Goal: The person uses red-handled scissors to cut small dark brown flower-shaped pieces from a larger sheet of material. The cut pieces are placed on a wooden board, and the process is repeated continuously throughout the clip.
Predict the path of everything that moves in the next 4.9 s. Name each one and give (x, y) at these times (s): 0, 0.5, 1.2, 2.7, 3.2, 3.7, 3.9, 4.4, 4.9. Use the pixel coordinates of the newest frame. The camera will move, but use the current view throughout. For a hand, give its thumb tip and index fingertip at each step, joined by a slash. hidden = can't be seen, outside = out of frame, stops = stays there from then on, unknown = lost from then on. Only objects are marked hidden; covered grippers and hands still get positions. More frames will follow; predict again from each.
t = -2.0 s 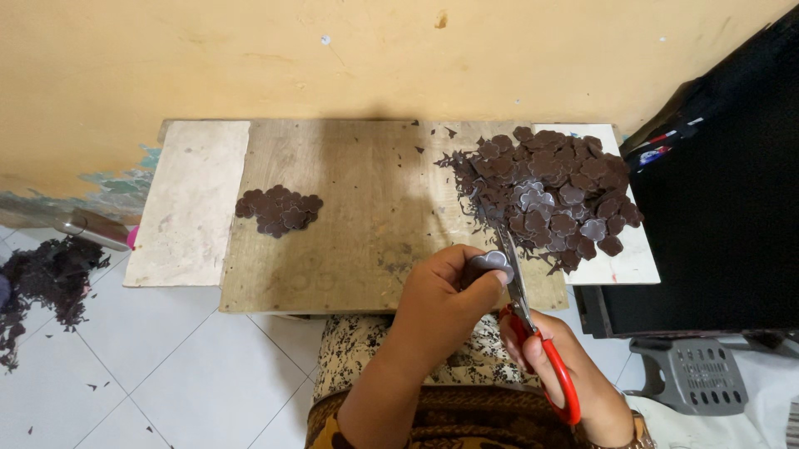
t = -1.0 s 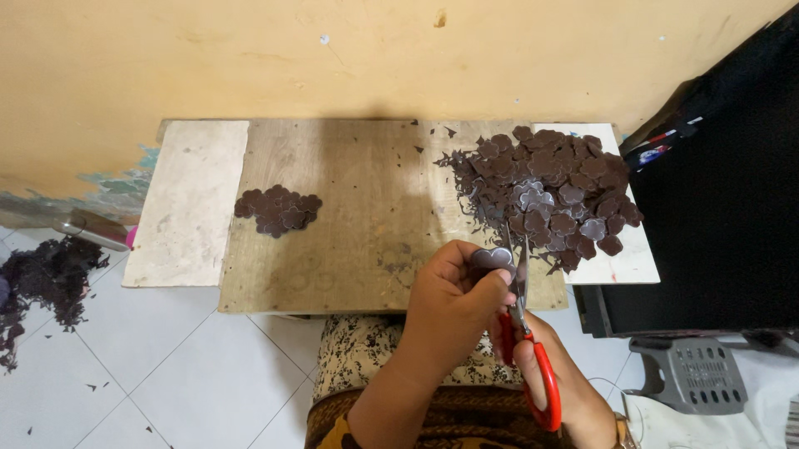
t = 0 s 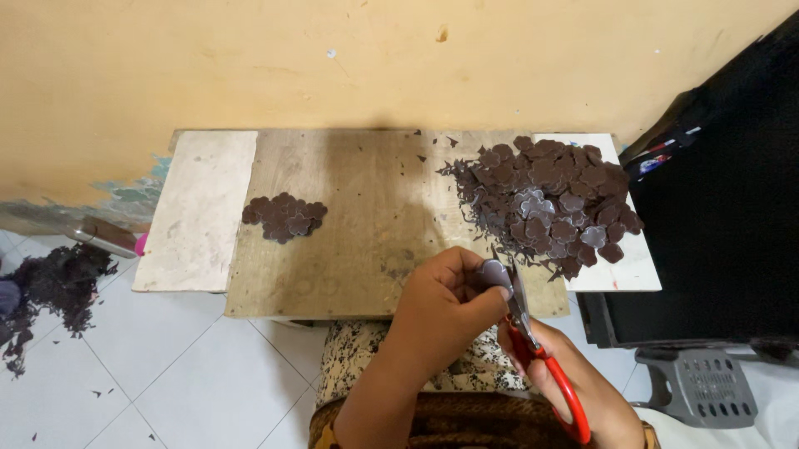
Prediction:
right hand: (540, 354)/(499, 348) (538, 353)/(496, 341) (538, 360)/(491, 342) (535, 358)/(498, 348) (540, 362)/(504, 354) (534, 352)/(496, 340) (534, 349)/(511, 350) (524, 342)/(510, 349) (533, 346)/(500, 352)

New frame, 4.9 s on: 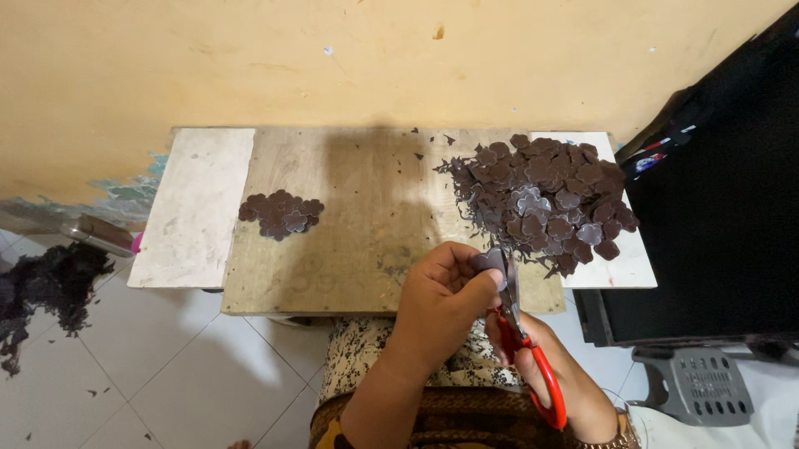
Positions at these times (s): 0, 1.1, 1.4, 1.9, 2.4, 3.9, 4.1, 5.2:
red-handled scissors: (519, 337) (525, 337) (528, 339) (538, 340) (531, 339) (532, 337) (533, 337) (526, 342)
dark brown flower-shaped piece: (489, 264) (502, 275) (501, 277) (509, 282) (514, 288) (507, 286) (505, 286) (492, 290)
left hand: (495, 275)/(489, 269) (502, 283)/(500, 279) (501, 286)/(502, 282) (509, 293)/(509, 285) (511, 294)/(503, 287) (508, 289)/(501, 281) (507, 289)/(501, 282) (494, 293)/(493, 291)
right hand: (528, 341)/(495, 348) (530, 346)/(484, 316) (536, 348)/(484, 319) (546, 350)/(493, 318) (541, 347)/(498, 342) (535, 344)/(507, 346) (536, 344)/(511, 350) (531, 351)/(510, 363)

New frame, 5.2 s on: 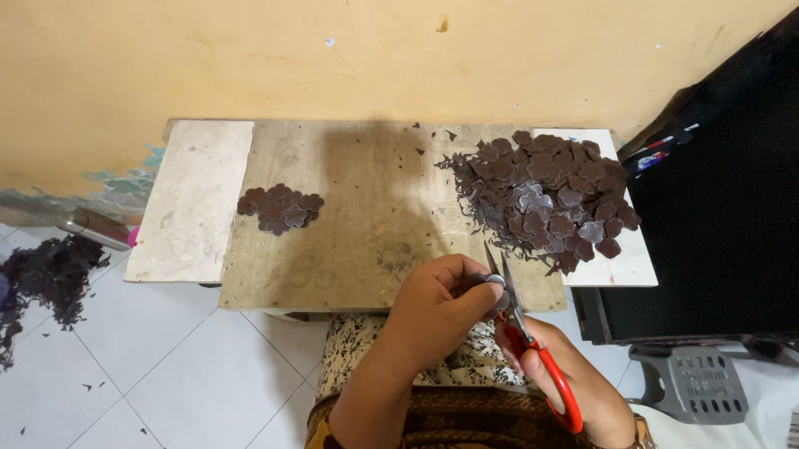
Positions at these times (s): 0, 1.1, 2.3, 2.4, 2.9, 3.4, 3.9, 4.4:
dark brown flower-shaped piece: (493, 287) (485, 276) (481, 266) (479, 267) (480, 266) (484, 260) (481, 259) (482, 266)
left hand: (495, 289)/(494, 288) (496, 282)/(495, 284) (494, 278)/(496, 275) (492, 279)/(493, 275) (489, 278)/(491, 276) (489, 274)/(489, 273) (487, 272)/(489, 271) (486, 281)/(486, 281)
right hand: (532, 348)/(510, 360) (527, 341)/(497, 337) (521, 337)/(511, 351) (518, 336)/(511, 351) (514, 336)/(512, 354) (515, 334)/(508, 350) (513, 335)/(507, 351) (517, 341)/(504, 346)

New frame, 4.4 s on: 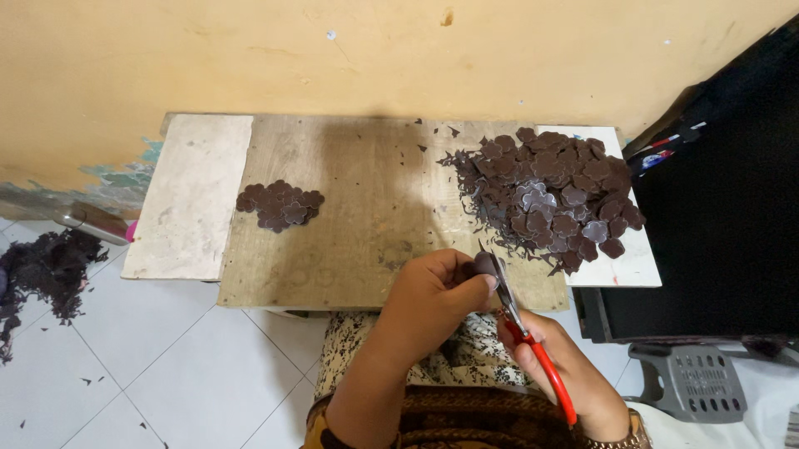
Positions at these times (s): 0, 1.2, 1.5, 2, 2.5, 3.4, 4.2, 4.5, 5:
dark brown flower-shaped piece: (484, 266) (483, 270) (485, 269) (494, 270) (493, 266) (506, 273) (514, 268) stops
left hand: (488, 280)/(488, 280) (486, 284)/(481, 277) (486, 282)/(481, 277) (498, 283)/(493, 277) (502, 279)/(493, 263) (504, 280)/(497, 270) (516, 275)/(508, 271) stops
right hand: (518, 342)/(505, 346) (515, 346)/(512, 355) (517, 343)/(512, 354) (531, 344)/(485, 324) (528, 347)/(493, 329) (538, 344)/(486, 318) (536, 341)/(487, 318) (530, 343)/(484, 306) (530, 335)/(481, 314)

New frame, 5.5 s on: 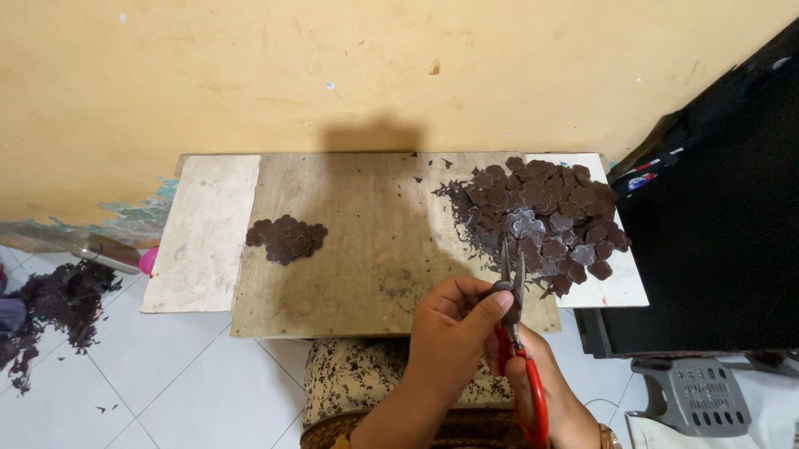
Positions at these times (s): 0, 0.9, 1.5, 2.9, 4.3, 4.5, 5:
dark brown flower-shaped piece: (503, 296) (494, 295) (494, 299) (491, 304) stops
left hand: (502, 297)/(498, 302) (492, 293)/(494, 290) (494, 298)/(492, 301) (491, 303)/(491, 305) stops
right hand: (523, 356)/(476, 335) (525, 362)/(492, 344) (519, 355)/(490, 337) (519, 362)/(496, 353) (516, 366)/(493, 365) (516, 362)/(495, 363) (516, 359)/(503, 376)

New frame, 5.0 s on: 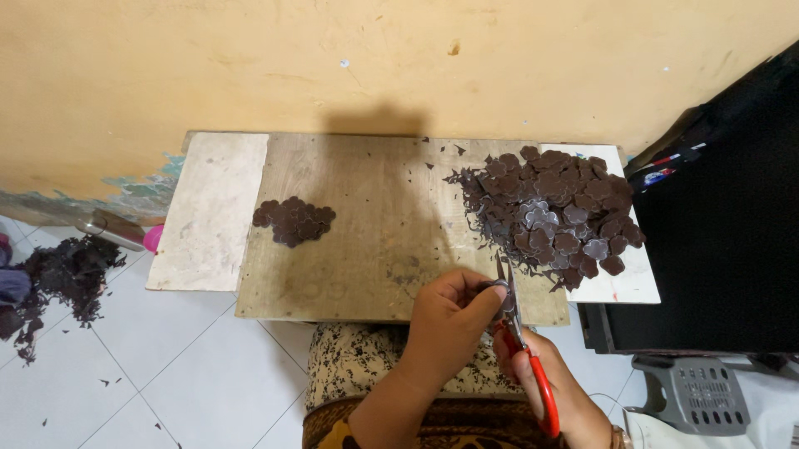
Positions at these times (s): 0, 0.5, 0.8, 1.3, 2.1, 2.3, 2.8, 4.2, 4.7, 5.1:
red-handled scissors: (523, 345) (524, 350) (523, 347) (525, 347) (527, 346) (525, 347) (526, 348) (520, 339) (522, 302) (523, 303)
dark brown flower-shaped piece: (498, 293) (491, 297) (490, 292) (490, 294) (492, 283) (494, 287) (490, 287) (488, 272) (492, 243) (488, 242)
left hand: (498, 290)/(499, 294) (493, 296)/(494, 294) (496, 290)/(497, 291) (498, 293)/(498, 294) (500, 291)/(498, 295) (500, 296)/(497, 300) (497, 295)/(496, 298) (494, 282)/(495, 289) (498, 254)/(500, 256) (497, 254)/(488, 266)
right hand: (524, 351)/(508, 367) (519, 353)/(516, 371) (513, 348)/(504, 359) (521, 347)/(510, 362) (521, 349)/(512, 363) (519, 349)/(508, 364) (519, 351)/(517, 369) (518, 342)/(507, 356) (525, 310)/(511, 328) (521, 311)/(520, 332)

